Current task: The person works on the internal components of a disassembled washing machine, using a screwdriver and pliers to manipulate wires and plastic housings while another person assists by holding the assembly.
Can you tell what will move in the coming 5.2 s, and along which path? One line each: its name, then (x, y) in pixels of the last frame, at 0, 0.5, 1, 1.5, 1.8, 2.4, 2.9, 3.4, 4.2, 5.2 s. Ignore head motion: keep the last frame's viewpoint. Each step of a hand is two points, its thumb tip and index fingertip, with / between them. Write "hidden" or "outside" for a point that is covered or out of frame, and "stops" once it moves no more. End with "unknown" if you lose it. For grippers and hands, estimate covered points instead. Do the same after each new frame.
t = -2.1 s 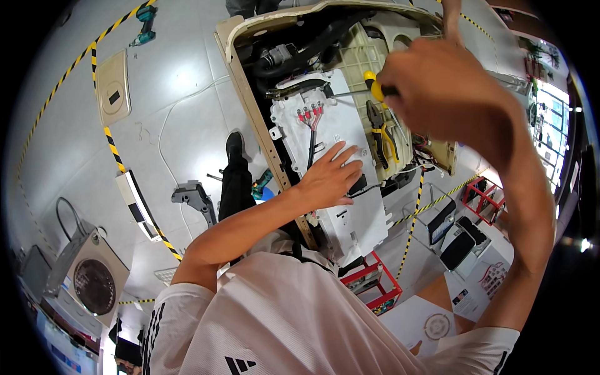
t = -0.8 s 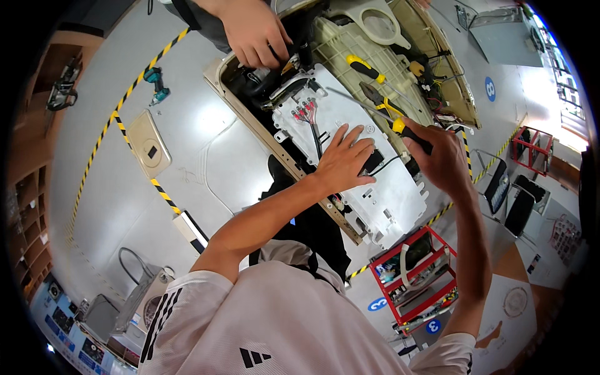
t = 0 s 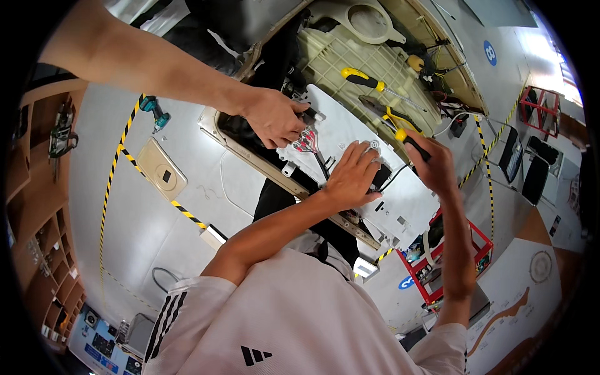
yellow and black screwdriver: (401, 136) (384, 74) stops
white plastic dispenser housing with hoses: (364, 167) (364, 167) (364, 167) (355, 168) (359, 169) (361, 169) (358, 169) (348, 169) (348, 169) (364, 174)
left hand: (377, 196)/(378, 164) (376, 194)/(378, 164) (375, 193)/(378, 163) (360, 191)/(348, 161) (326, 169)/(321, 165) (329, 163)/(327, 165) (328, 163)/(328, 163) (315, 182)/(316, 172) (305, 183)/(303, 167) (315, 86)/(278, 78)
right hand: (407, 147)/(407, 131) (390, 88)/(392, 72) (371, 99)/(373, 87) (330, 121)/(354, 120) (334, 123)/(353, 117) (337, 125)/(355, 116) (336, 122)/(352, 114) (342, 120)/(354, 99) (397, 131)/(407, 118) (419, 210)/(409, 202)

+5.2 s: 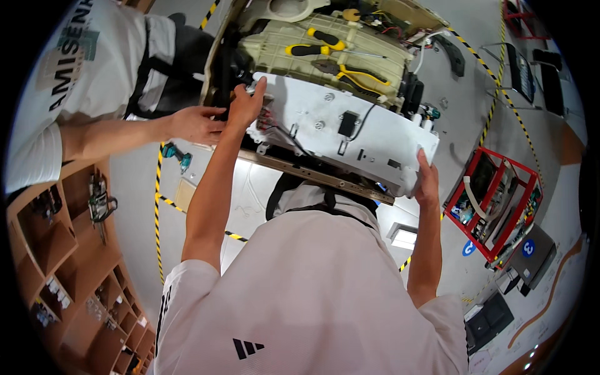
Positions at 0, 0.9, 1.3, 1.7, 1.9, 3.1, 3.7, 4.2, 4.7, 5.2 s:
white plastic dispenser housing with hoses: (342, 133) (343, 133) (348, 135) (350, 133) (360, 132) (381, 123) (349, 126) (363, 131) (353, 133) (331, 142)
left hand: (263, 78)/(241, 86) (255, 79)/(256, 95) (260, 79)/(262, 97) (281, 110)/(268, 99) (255, 107)/(247, 96) (241, 121)/(228, 106) (286, 140)/(262, 134) (292, 135)/(260, 122) (282, 144)/(260, 136) (259, 155)/(241, 166)
right hand: (421, 150)/(413, 148) (433, 150)/(421, 149) (439, 148)/(425, 149) (446, 141)/(434, 139) (446, 139)/(434, 137) (462, 128)/(451, 135) (464, 133)/(454, 135) (474, 145)/(468, 147) (461, 145)/(449, 149) (443, 151)/(433, 157)

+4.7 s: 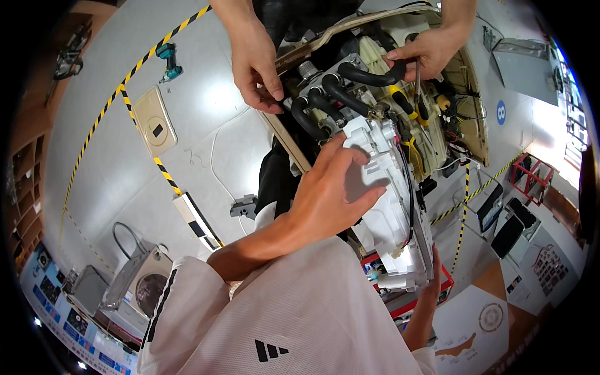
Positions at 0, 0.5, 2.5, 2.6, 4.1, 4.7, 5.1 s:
white plastic dispenser housing with hoses: (389, 197) (368, 192) (358, 165) (363, 162) (356, 172) (354, 170) (351, 162)
yellow and black pliers: (412, 146) (412, 146) (412, 146) (412, 146) (412, 146) (413, 146) (446, 198)
left hand: (376, 192)/(358, 164) (352, 185)/(326, 179) (287, 167)/(288, 150) (277, 159)/(277, 146) (258, 116)/(251, 119) (255, 117)/(251, 116) (259, 122)/(257, 116)
right hand: (434, 245)/(421, 239) (421, 242)/(408, 237) (415, 205)/(404, 208) (416, 205)/(406, 207) (398, 158)/(421, 141) (404, 160)/(422, 149) (443, 209)/(418, 192)

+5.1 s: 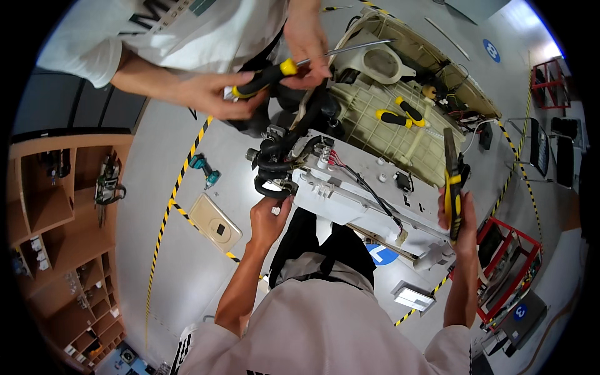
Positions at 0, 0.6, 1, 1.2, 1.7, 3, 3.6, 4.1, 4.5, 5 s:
yellow and black pliers: (454, 183) (330, 257) (296, 255) (290, 251) (285, 226) (279, 225) (277, 227) (277, 227) (275, 225) (271, 222)
left hand: (289, 198)/(286, 195) (291, 203)/(291, 196) (297, 274)/(298, 260) (282, 265)/(286, 250) (275, 236)/(283, 225) (261, 235)/(264, 218) (273, 190)/(274, 175) (271, 188)/(273, 174) (272, 189)/(275, 175) (275, 189)/(282, 175)
right hand: (466, 191)/(441, 189) (346, 263)/(330, 256) (299, 261)/(312, 254) (295, 260)/(307, 253) (293, 240)/(304, 236) (279, 231)/(259, 228) (273, 233)/(257, 232) (274, 231)/(258, 231) (267, 230)/(256, 233) (259, 228)/(253, 237)

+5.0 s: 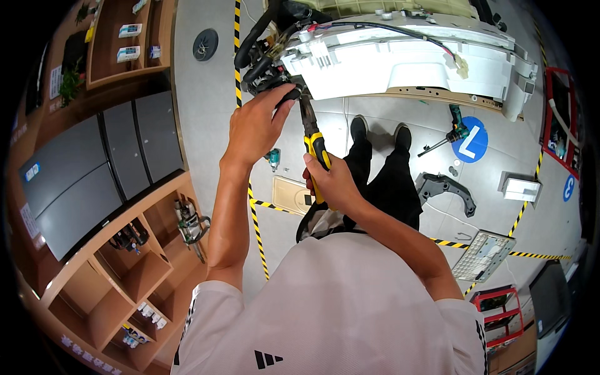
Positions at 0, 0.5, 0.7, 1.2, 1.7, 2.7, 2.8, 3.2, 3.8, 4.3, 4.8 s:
yellow and black pliers: (314, 142) (314, 141) (313, 143) (309, 150) (312, 148) (361, 135) (357, 134) (338, 128) (318, 100) (302, 96) (313, 100)
left hand: (290, 102)/(290, 86) (288, 103)/(288, 88) (290, 104)/(289, 89) (290, 103)/(288, 88) (292, 103)/(286, 87) (293, 94)/(283, 90) (292, 93)/(284, 91) (331, 128)/(340, 130) (312, 97)/(337, 106) (305, 97)/(327, 115) (313, 103)/(334, 111)
right hand: (304, 156)/(308, 172) (306, 157)/(310, 166) (305, 159)/(308, 171) (304, 161)/(299, 176) (303, 161)/(303, 174) (352, 160)/(351, 153) (348, 158)/(347, 149) (333, 140)/(333, 154) (305, 94)/(332, 116) (292, 90)/(316, 121) (310, 109)/(331, 129)

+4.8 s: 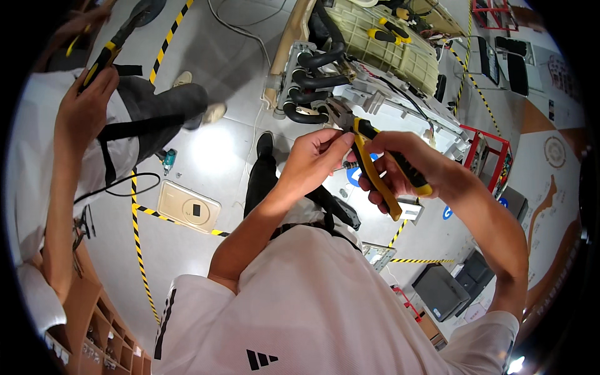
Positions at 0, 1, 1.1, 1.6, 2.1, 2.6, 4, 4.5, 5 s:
yellow and black pliers: (363, 137) (357, 136) (360, 138) (464, 141) (425, 67) stops
left hand: (349, 135)/(352, 145) (303, 111)/(302, 94) (303, 110)/(302, 94) (295, 109)/(298, 94) (282, 113)/(284, 98) (287, 111)/(284, 102) (296, 100)/(288, 87) (297, 101)/(290, 91) (295, 103)/(290, 85)
right hand: (367, 146)/(356, 162) (355, 165)/(351, 173) (357, 165)/(352, 173) (443, 159)/(434, 160) (416, 80)/(418, 60) (411, 68)/(415, 51) (366, 133)/(373, 86) (372, 131)/(374, 85) (364, 133)/(369, 89)

